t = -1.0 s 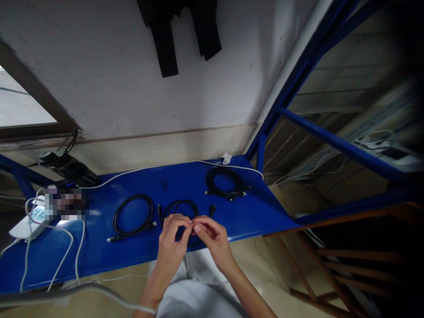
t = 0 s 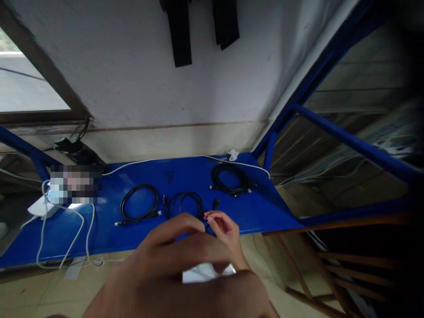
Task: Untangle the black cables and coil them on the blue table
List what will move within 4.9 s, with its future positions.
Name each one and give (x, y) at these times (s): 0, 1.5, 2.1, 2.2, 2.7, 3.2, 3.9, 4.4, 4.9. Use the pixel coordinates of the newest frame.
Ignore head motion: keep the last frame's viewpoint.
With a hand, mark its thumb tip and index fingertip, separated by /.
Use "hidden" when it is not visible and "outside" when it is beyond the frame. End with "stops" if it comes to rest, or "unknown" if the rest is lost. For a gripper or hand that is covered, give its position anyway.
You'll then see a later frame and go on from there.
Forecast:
coiled black cable: (185, 206) (187, 204) (187, 200) stops
right hand: (209, 219)/(208, 219) (198, 223)/(197, 224) (195, 216)/(196, 215) (196, 215)/(197, 214) (198, 213)/(201, 212) stops

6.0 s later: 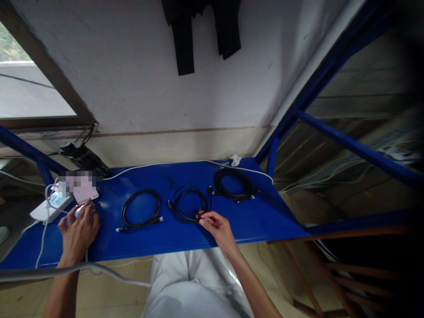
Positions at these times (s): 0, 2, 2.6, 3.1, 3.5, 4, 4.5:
right hand: (200, 221)/(202, 217) (202, 215)/(201, 215) (207, 213)/(205, 213) (209, 211)/(208, 212) (208, 211)/(206, 213) (204, 214)/(203, 213) (205, 216)/(205, 217)

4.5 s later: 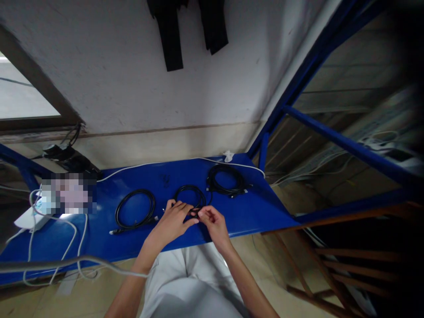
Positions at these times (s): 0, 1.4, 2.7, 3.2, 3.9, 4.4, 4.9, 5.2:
coiled black cable: (189, 200) (187, 201) (185, 204) (186, 203) (187, 211) (144, 204) (135, 206) (134, 205)
left hand: (198, 219)/(195, 212) (198, 213)/(200, 213) (198, 212)/(201, 208) (196, 214)/(199, 216) (196, 232)/(203, 220) (136, 230)/(153, 220) (118, 234)/(131, 226) (126, 231)/(134, 222)
right hand: (199, 212)/(200, 213) (197, 212)/(199, 213) (199, 213)/(200, 212) (200, 213)/(201, 213) (199, 221)/(200, 220) (150, 221)/(157, 214) (131, 235)/(133, 223) (165, 221)/(163, 216)

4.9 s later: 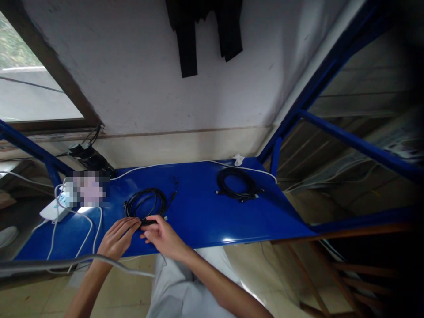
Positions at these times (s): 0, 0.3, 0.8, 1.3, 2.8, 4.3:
coiled black cable: (236, 184) (236, 184) (235, 183) (233, 185) (207, 206) (205, 205)
left hand: (131, 231)/(143, 224) (138, 229)/(146, 221) (169, 221)/(177, 215) (172, 223)/(180, 216) (179, 188)/(179, 189) (180, 191)/(183, 187)
right hand: (144, 233)/(145, 222) (176, 221)/(173, 217) (238, 196)/(236, 194) (240, 185)/(238, 183) (199, 228)/(200, 214) (192, 191)/(193, 193)

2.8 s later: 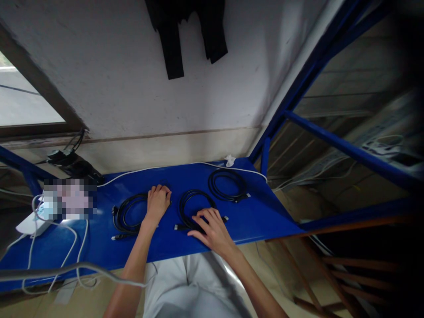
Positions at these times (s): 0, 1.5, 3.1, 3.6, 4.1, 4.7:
right hand: (190, 233)/(191, 218) (182, 195)/(184, 197) (219, 226)/(217, 226) (203, 231)/(203, 234) (205, 227)/(202, 225) (202, 226)/(200, 216)

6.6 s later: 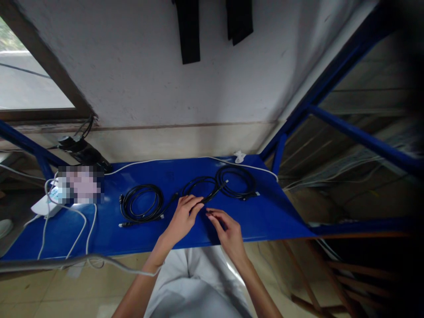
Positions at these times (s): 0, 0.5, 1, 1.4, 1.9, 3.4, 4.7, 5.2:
left hand: (202, 205)/(205, 199) (204, 209)/(208, 204) (206, 210)/(210, 206) (211, 217)/(216, 207) (210, 210)/(213, 202) (105, 192)/(96, 182) (101, 199)/(92, 191) (99, 201)/(92, 195)
right hand: (211, 217)/(208, 216) (206, 214)/(204, 213) (209, 214)/(206, 215) (209, 215)/(208, 216) (211, 218)/(209, 214) (210, 213)/(211, 209) stops

